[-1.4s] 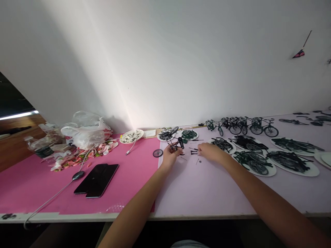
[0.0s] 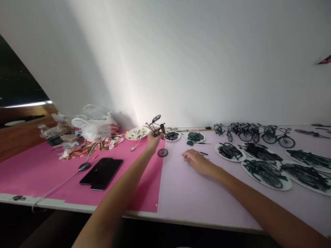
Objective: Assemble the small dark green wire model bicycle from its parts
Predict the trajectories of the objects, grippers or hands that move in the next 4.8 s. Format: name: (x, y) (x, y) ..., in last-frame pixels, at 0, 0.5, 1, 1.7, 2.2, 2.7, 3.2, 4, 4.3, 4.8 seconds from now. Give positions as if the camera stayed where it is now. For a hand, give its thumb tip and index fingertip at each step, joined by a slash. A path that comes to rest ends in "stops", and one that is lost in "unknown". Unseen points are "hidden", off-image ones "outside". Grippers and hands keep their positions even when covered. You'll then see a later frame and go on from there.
partly assembled dark green model bicycle: (157, 127) (154, 135) (159, 135) (167, 139) (167, 139) (169, 139) (169, 139) (170, 139) (172, 140) (185, 148)
small black spoked wheel: (163, 153) (162, 153) (177, 162) (190, 169) (190, 168) (190, 168) (189, 169) stops
left hand: (164, 134)/(160, 130) (161, 140)/(157, 138) (167, 141)/(163, 137) (174, 145)/(169, 140) (174, 146)/(169, 141) (175, 148)/(170, 142) (175, 148)/(170, 143) (176, 148)/(170, 143) (177, 148)/(173, 143) (185, 158)/(184, 150)
right hand: (188, 159)/(185, 162) (167, 161)/(163, 163) (189, 168)/(183, 168) (188, 163)/(189, 167) (188, 165)/(189, 169) (188, 165)/(188, 167) (187, 164)/(189, 168) (186, 164)/(185, 162) (186, 162)/(184, 158) (191, 151)/(190, 152)

